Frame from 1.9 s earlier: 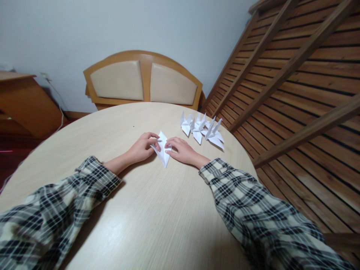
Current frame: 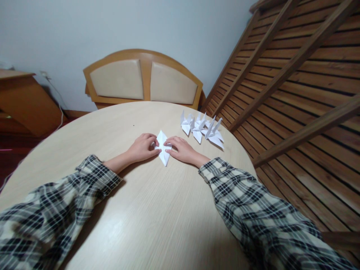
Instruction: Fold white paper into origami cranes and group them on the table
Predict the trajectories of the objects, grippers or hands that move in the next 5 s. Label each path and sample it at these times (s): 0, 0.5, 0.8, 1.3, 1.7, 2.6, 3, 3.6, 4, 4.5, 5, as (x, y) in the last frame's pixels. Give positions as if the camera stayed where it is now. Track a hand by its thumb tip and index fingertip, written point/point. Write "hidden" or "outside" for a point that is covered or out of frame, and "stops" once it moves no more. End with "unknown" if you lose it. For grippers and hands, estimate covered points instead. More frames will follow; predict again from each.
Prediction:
left hand: (161, 150)/(158, 147) (156, 145)/(156, 145) (154, 143)/(157, 142) (155, 143)/(159, 142) (157, 147)/(159, 140) (157, 147)/(158, 142) (157, 147)/(162, 147) (159, 153)/(161, 152) (156, 156)/(160, 154) stops

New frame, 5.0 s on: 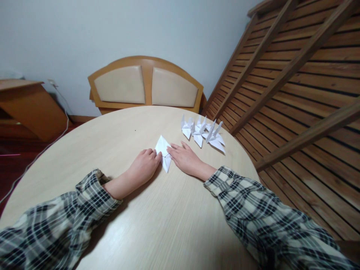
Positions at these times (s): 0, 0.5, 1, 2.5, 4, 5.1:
left hand: (157, 161)/(160, 157) (157, 160)/(160, 155) (158, 160)/(161, 157) (158, 155)/(163, 153) (159, 151)/(160, 153) (156, 158)/(166, 154)
right hand: (172, 156)/(164, 152) (172, 157)/(166, 152) (173, 157)/(168, 152) (173, 155)/(169, 151) (175, 148)/(176, 158) (174, 148)/(177, 156)

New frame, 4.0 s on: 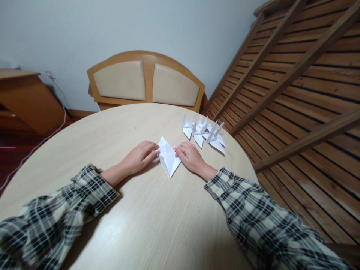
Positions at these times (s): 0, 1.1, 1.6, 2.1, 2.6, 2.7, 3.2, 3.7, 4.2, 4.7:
left hand: (158, 151)/(160, 153) (155, 158)/(166, 154) (155, 157)/(164, 153) (155, 157)/(164, 153) (154, 156)/(164, 149) (156, 155)/(163, 149) (163, 166)/(165, 149) (155, 159)/(163, 148) (155, 155)/(163, 147) (156, 147)/(161, 149)
right hand: (175, 148)/(176, 158) (174, 149)/(177, 156) (178, 156)/(171, 153) (178, 157)/(171, 153) (179, 159)/(171, 154) (179, 159)/(171, 155) (180, 157)/(175, 155) (178, 154)/(176, 154) (175, 150)/(176, 153) (175, 148)/(179, 154)

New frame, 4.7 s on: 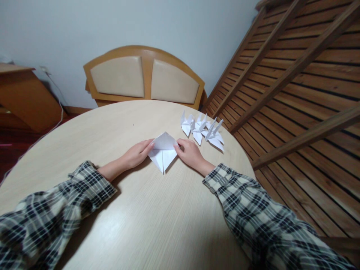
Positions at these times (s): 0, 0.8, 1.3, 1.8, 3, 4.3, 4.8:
left hand: (155, 144)/(160, 146) (154, 146)/(160, 141) (157, 148)/(162, 147) (157, 151)/(160, 153) (160, 156)/(156, 156) (155, 148)/(156, 147) (155, 148)/(158, 146)
right hand: (174, 145)/(178, 150) (176, 143)/(180, 150) (177, 143)/(180, 150) (174, 145)/(177, 152) (172, 146)/(177, 153) (176, 145)/(171, 146) (172, 150)/(168, 148)

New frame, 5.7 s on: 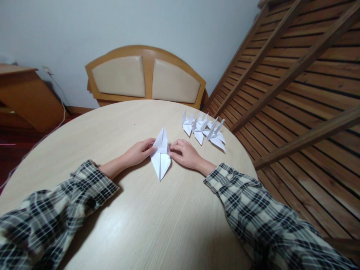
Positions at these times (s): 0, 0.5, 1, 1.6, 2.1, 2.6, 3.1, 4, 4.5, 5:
partly folded white paper: (161, 154) (161, 154) (161, 154) (161, 155) (163, 157) (163, 157) (163, 157) (161, 158) (162, 160) (161, 162)
left hand: (157, 148)/(160, 145) (157, 149)/(160, 145) (157, 149)/(161, 144) (158, 150)/(155, 153) (160, 152)/(160, 155) (159, 151)/(157, 154) (159, 152)/(162, 149) (158, 151)/(163, 149) (160, 153)/(165, 150) (163, 159)/(166, 151)
right hand: (168, 154)/(168, 153) (166, 152)/(168, 151) (166, 152)/(170, 148) (167, 152)/(160, 146) (168, 147)/(160, 140) (173, 143)/(169, 130) (169, 155)/(167, 136) (168, 155)/(163, 144) (167, 154)/(163, 148) (168, 154)/(163, 145)

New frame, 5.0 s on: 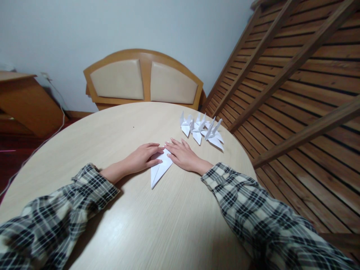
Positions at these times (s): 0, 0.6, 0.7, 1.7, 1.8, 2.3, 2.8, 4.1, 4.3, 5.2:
partly folded white paper: (160, 164) (161, 157) (160, 157) (162, 149) (162, 149) (162, 151) (164, 152) stops
left hand: (162, 161)/(165, 153) (157, 152)/(160, 151) (157, 152)/(160, 151) (155, 151)/(160, 149) (154, 150)/(160, 148) (152, 152)/(163, 150) (160, 159)/(162, 153) (160, 157)/(162, 154) (159, 157)/(161, 155) (156, 156)/(162, 154)
right hand: (167, 155)/(162, 147) (168, 153)/(167, 144) (168, 153)/(168, 144) (178, 147)/(175, 145) (178, 148)/(175, 145) (173, 155)/(163, 152) (168, 159)/(166, 158) (168, 158)/(166, 159) (169, 156)/(166, 156) (171, 154)/(168, 156)

